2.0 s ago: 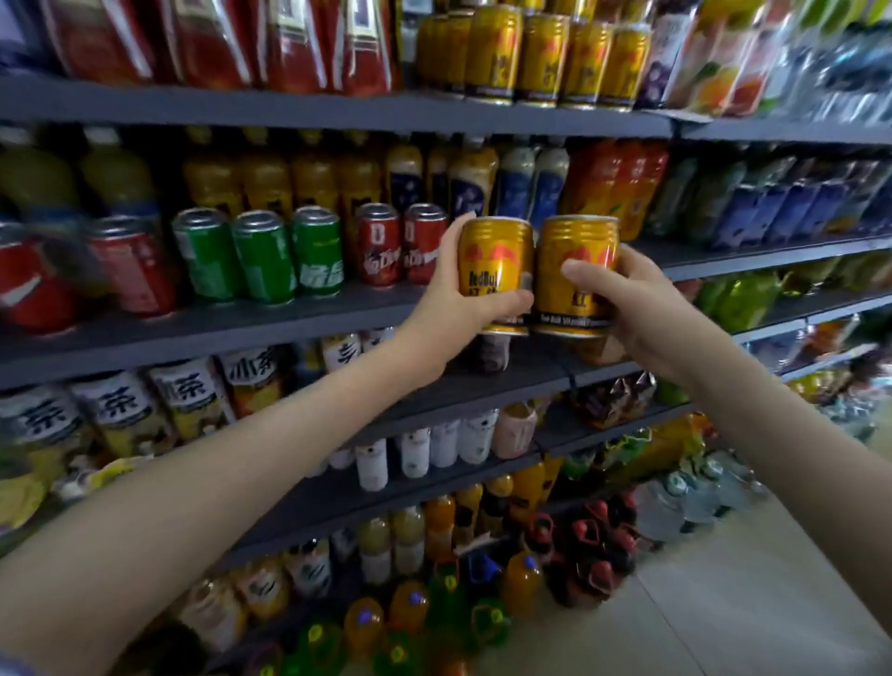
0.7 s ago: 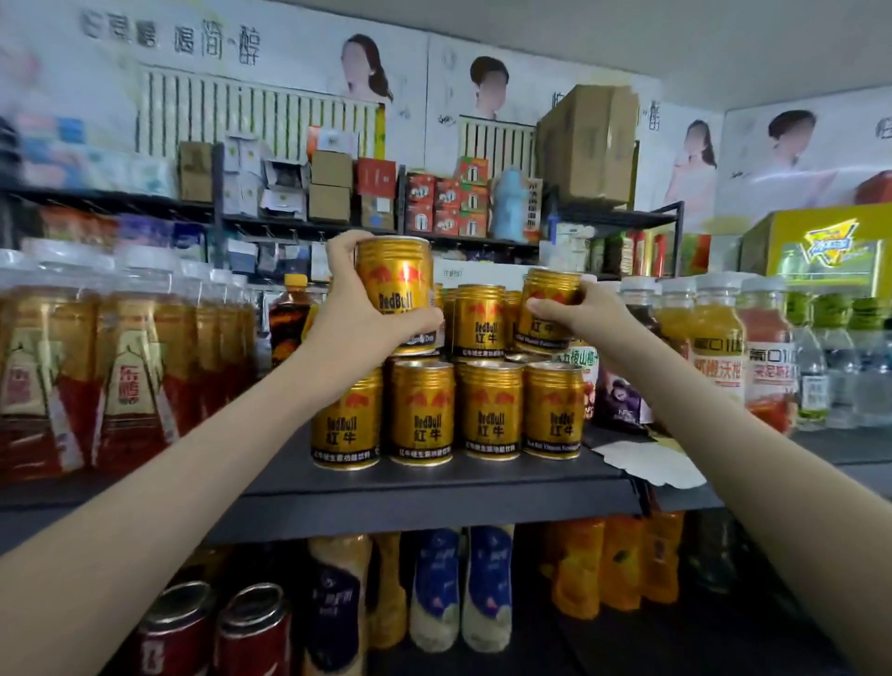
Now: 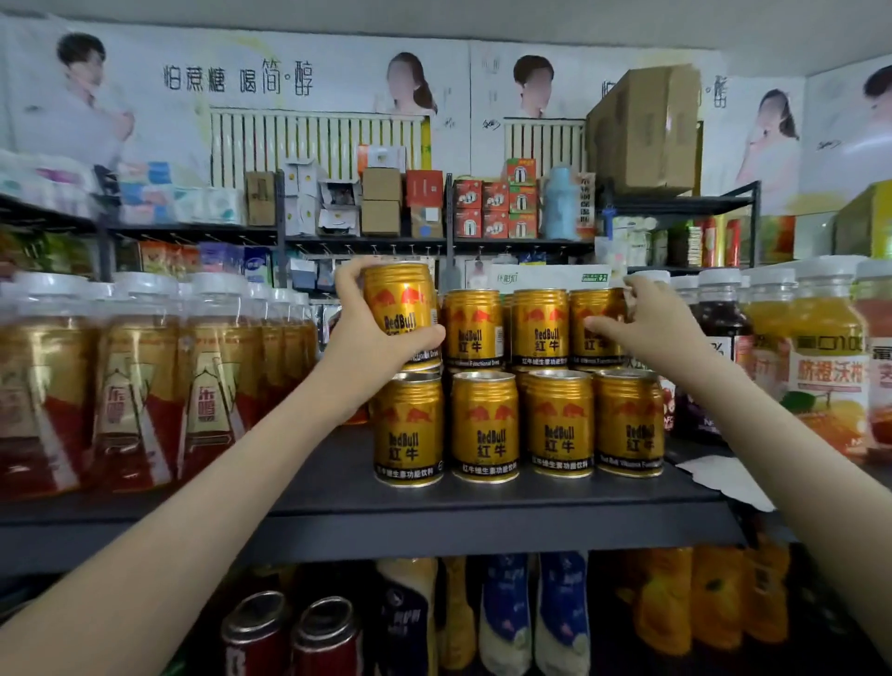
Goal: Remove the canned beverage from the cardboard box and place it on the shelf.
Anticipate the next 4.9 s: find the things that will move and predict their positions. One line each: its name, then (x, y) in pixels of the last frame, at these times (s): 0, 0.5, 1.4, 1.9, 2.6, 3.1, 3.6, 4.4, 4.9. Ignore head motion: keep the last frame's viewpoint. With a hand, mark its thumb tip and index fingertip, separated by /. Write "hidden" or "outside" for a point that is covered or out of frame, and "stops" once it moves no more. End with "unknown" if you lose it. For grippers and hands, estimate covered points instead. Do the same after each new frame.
gold Red Bull can: (403, 315) (435, 323) (451, 329) stops
left hand: (441, 331)/(384, 260) (457, 349)/(406, 271) (421, 429)/(373, 339) outside unknown
right hand: (584, 319)/(611, 289) (452, 394)/(453, 348) (450, 492)/(464, 411) outside unknown

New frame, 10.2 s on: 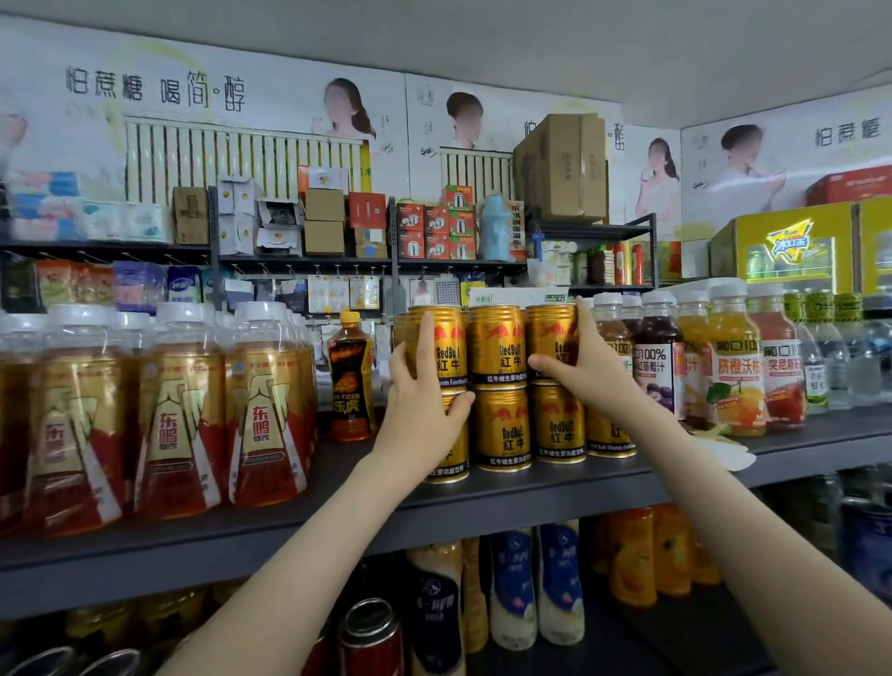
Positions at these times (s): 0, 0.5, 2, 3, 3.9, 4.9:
left hand: (474, 389)/(430, 307) (464, 460)/(430, 361) unknown
right hand: (527, 356)/(572, 297) (545, 428)/(564, 359) unknown

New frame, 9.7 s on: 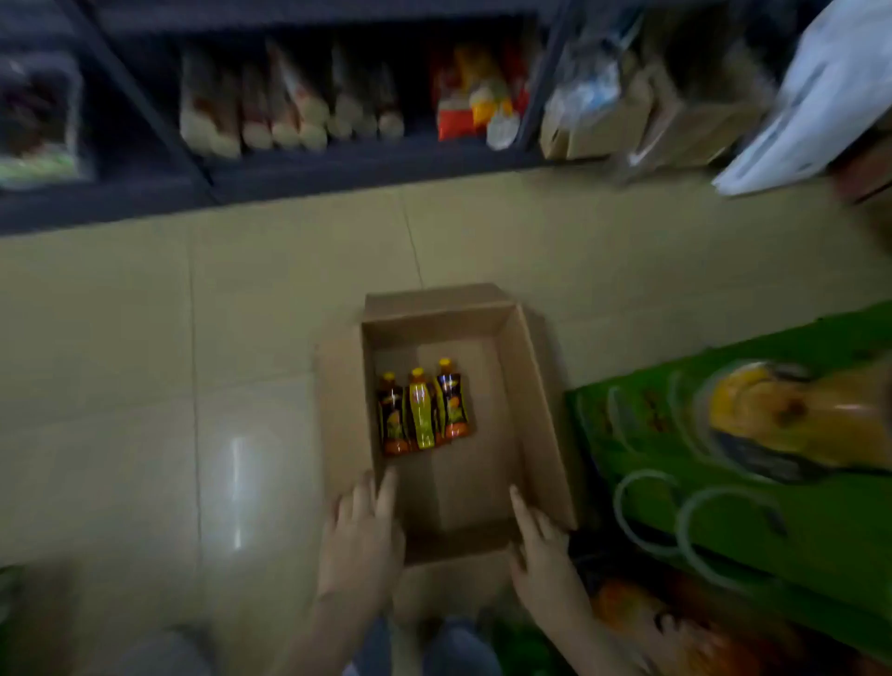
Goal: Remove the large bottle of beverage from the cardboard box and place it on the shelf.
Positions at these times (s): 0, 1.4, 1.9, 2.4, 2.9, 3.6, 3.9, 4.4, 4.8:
Hi-Tiger bottle with yellow cap: (452, 400) (431, 421) (361, 420) (387, 419) (408, 362) hidden hidden hidden hidden
Hi-Tiger bottle with yellow cap: (422, 410) (422, 410) (422, 405) (452, 437) (651, 379) hidden hidden hidden hidden
left hand: (400, 509)/(391, 452) (450, 414)/(440, 405) (384, 415)/(368, 400) (406, 402)/(387, 386) (432, 339)/(444, 234) unknown
right hand: (508, 539)/(514, 478) (442, 439)/(452, 411) (411, 435)/(410, 400) (429, 461)/(471, 402) unknown

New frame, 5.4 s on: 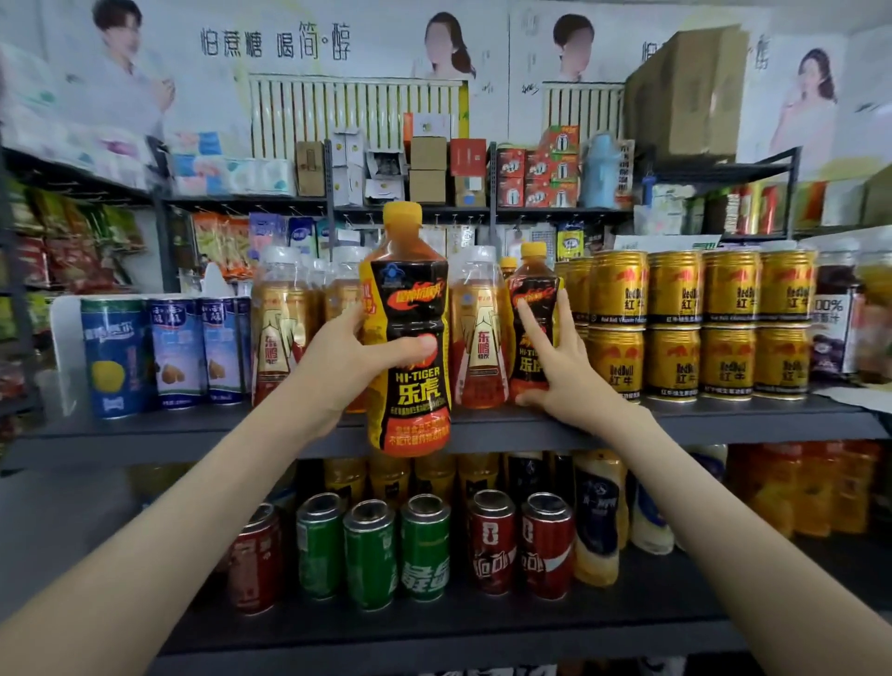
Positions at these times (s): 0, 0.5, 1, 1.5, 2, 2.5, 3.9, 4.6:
Hi-Tiger bottle with yellow cap: (406, 334) (407, 330) (422, 338) (522, 323) (563, 329) (540, 323) (524, 333) hidden
Hi-Tiger bottle with yellow cap: (534, 325) (523, 314) (518, 316) (518, 312) (517, 307) (517, 307) hidden hidden
left hand: (439, 349)/(420, 312) (437, 352)/(425, 307) (453, 362)/(438, 317) (557, 328)/(541, 306) (517, 339)/(509, 280) (492, 388)/(500, 307) (349, 527)/(343, 491) outside
right hand: (515, 398)/(520, 297) (527, 371)/(511, 289) (537, 360)/(511, 285) (514, 377)/(558, 278) (542, 369)/(595, 275) (518, 384)/(528, 290) (372, 532)/(370, 477) outside

